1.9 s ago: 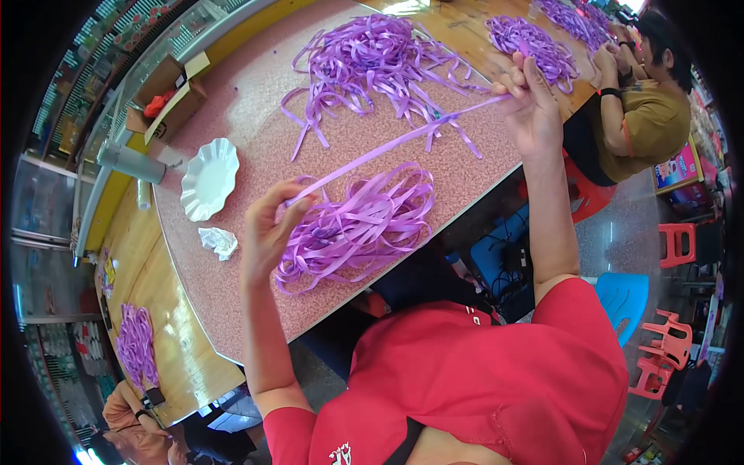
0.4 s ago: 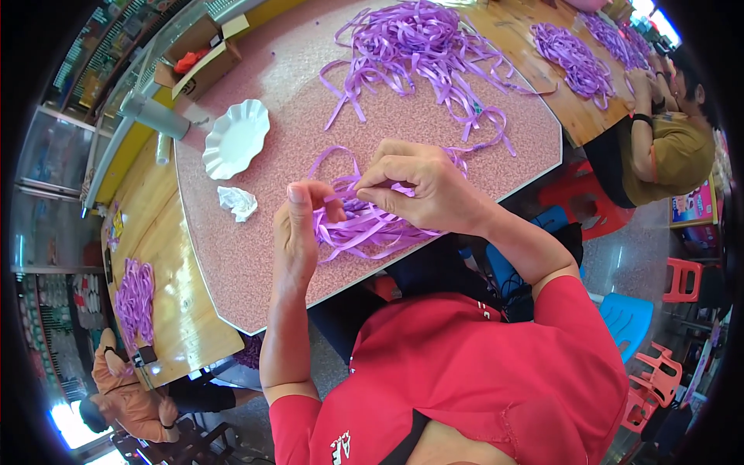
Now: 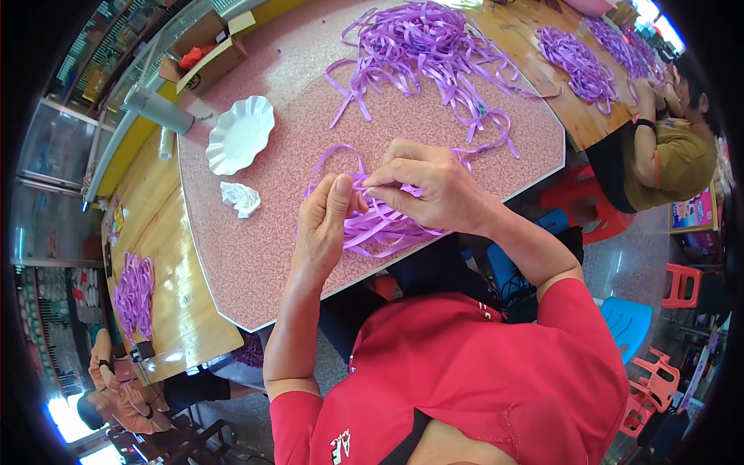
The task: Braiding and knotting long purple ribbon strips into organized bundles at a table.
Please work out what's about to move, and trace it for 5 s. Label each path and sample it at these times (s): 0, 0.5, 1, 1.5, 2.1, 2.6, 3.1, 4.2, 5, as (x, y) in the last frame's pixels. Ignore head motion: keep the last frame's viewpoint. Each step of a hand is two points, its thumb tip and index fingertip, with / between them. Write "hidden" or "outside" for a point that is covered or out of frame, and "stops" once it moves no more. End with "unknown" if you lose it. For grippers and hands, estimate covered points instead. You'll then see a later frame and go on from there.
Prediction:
purple ribbon strip with beads: (358, 186) (369, 182) (364, 186) (359, 182) (357, 183) (362, 182) (356, 182) (363, 178) (377, 193)
left hand: (346, 180)/(362, 205) (360, 201)/(353, 196) (359, 194)/(353, 193) (342, 184)/(348, 181) (358, 194)/(353, 186) (361, 191)/(355, 188) (356, 186)/(346, 180) (365, 187)/(355, 184) (370, 194)/(372, 165)
right hand: (379, 193)/(372, 183) (384, 171)/(373, 161) (370, 176)/(367, 183) (370, 182)/(364, 179) (371, 190)/(365, 180) (373, 181)/(372, 175) (366, 178)/(361, 185) (378, 184)/(370, 175) (380, 189)/(373, 181)

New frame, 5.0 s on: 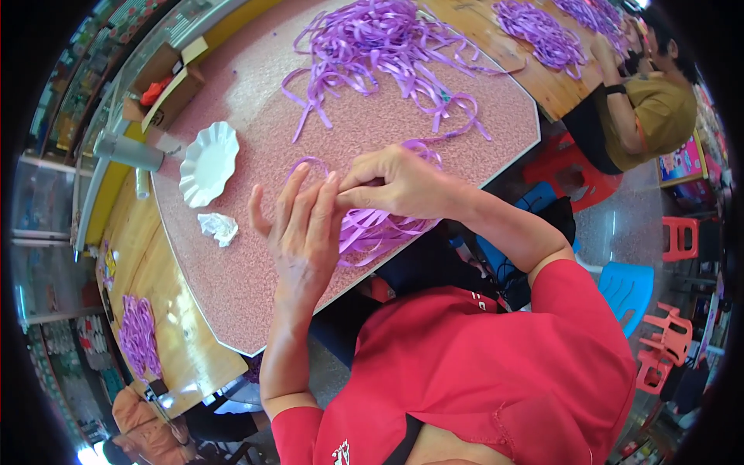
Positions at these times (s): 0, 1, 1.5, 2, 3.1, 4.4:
purple ribbon strip with beads: (344, 205) (430, 140) (383, 192) (318, 193) (341, 186) (325, 194)
left hand: (338, 205)/(334, 177) (267, 252)/(249, 237) (373, 222)/(380, 194) (217, 260)/(223, 254) (314, 212)/(309, 186) (367, 207)/(375, 200)
right hand: (346, 200)/(339, 193) (455, 134)/(452, 126) (393, 213)/(384, 204) (431, 147)/(425, 147) (403, 169)/(390, 166) (390, 200)/(391, 192)

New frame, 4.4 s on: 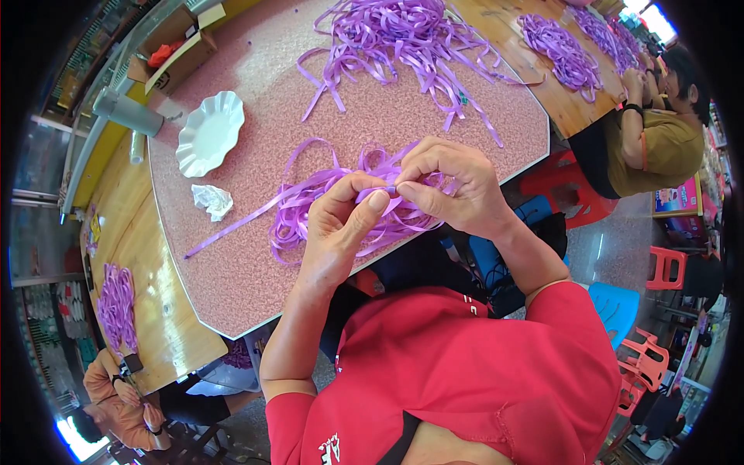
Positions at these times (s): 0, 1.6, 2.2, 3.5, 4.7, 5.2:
purple ribbon strip with beads: (337, 177) (349, 180) (362, 154) (345, 168) (340, 186) (345, 184)
left hand: (380, 196)/(388, 190) (365, 166)/(410, 136) (196, 210)/(209, 182) (345, 190)/(342, 181) (339, 194)/(332, 183) (336, 194)/(332, 185)
right hand: (405, 192)/(406, 184) (425, 195)/(422, 175) (574, 118)/(565, 108) (356, 174)/(346, 158) (364, 189)/(350, 176) (364, 186)/(351, 173)

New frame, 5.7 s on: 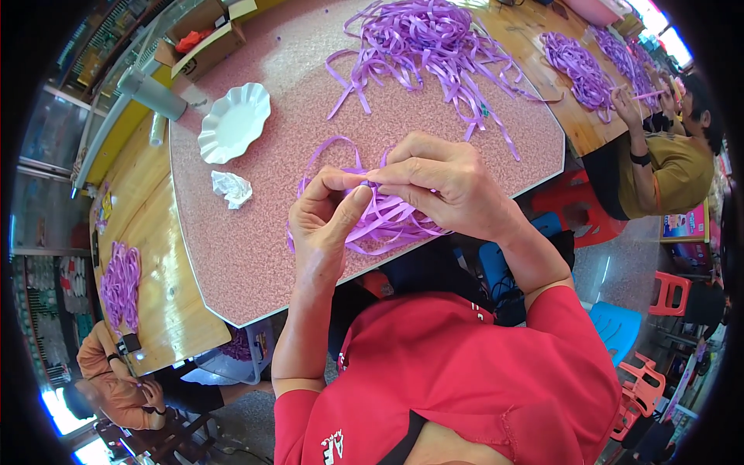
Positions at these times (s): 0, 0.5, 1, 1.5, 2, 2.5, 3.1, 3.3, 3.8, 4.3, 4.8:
purple ribbon strip with beads: (370, 185) (375, 188) (375, 187) (379, 197) (376, 198) (391, 194) (373, 177) (349, 139) (311, 142) (326, 151) (327, 142)
left hand: (368, 193)/(363, 184) (371, 197)/(367, 188) (377, 197)/(371, 192) (374, 205)/(367, 202) (376, 209)/(374, 208) (385, 198)/(394, 201) (373, 176)/(372, 182) (336, 137)/(345, 143) (315, 141)/(306, 136) (332, 152)/(327, 150) (314, 141)/(331, 147)
right hand: (390, 188)/(374, 175) (395, 188)/(380, 177) (402, 192)/(384, 180) (388, 201)/(375, 187) (391, 211)/(385, 201) (397, 201)/(396, 184) (388, 191)/(380, 177) (357, 148)/(352, 131) (328, 152)/(316, 131) (340, 157)/(333, 143) (335, 146)/(326, 128)

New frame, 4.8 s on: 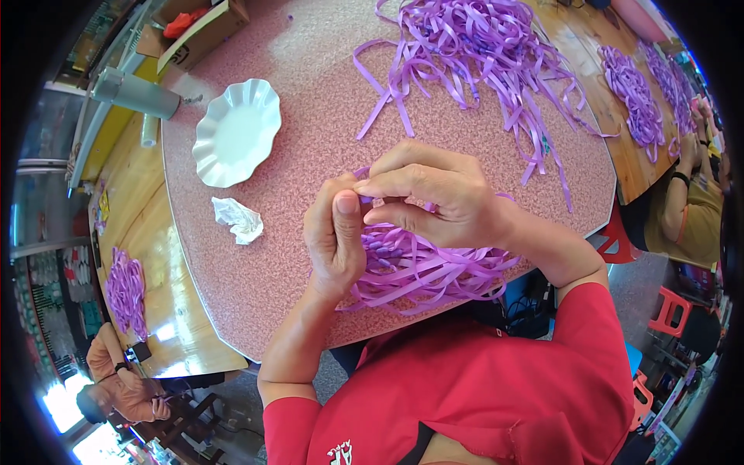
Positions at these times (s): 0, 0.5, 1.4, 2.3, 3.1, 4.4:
left hand: (345, 196)/(366, 195) (357, 208)/(362, 203) (348, 205)/(367, 194) (362, 198)/(368, 190) (341, 186)/(369, 195) (398, 250)/(391, 228)
right hand: (376, 210)/(366, 191) (381, 215)/(377, 202) (379, 210)/(368, 190) (382, 198)/(376, 179) (379, 193)/(368, 177) (478, 80)/(470, 66)

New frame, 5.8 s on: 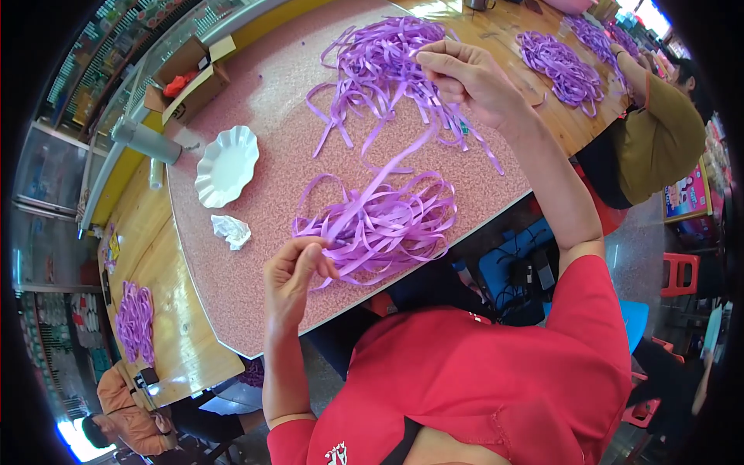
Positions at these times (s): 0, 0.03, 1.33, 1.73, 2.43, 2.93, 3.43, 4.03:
purple ribbon strip with beads: (393, 163) (391, 163) (345, 200) (331, 191) (340, 185) (346, 183) (340, 191) (331, 197)
left hand: (320, 243)/(334, 242) (313, 243)/(327, 243) (333, 200)/(342, 203) (299, 183)/(325, 198) (327, 183)/(341, 194) (330, 199)/(329, 195) (339, 195)/(334, 189) (316, 182)/(329, 181)
right hand: (423, 60)/(411, 63) (422, 64)/(412, 67) (359, 177)/(351, 154) (343, 192)/(337, 183) (354, 182)/(350, 175) (351, 170)/(347, 172) (342, 179)/(343, 188) (344, 194)/(338, 188)

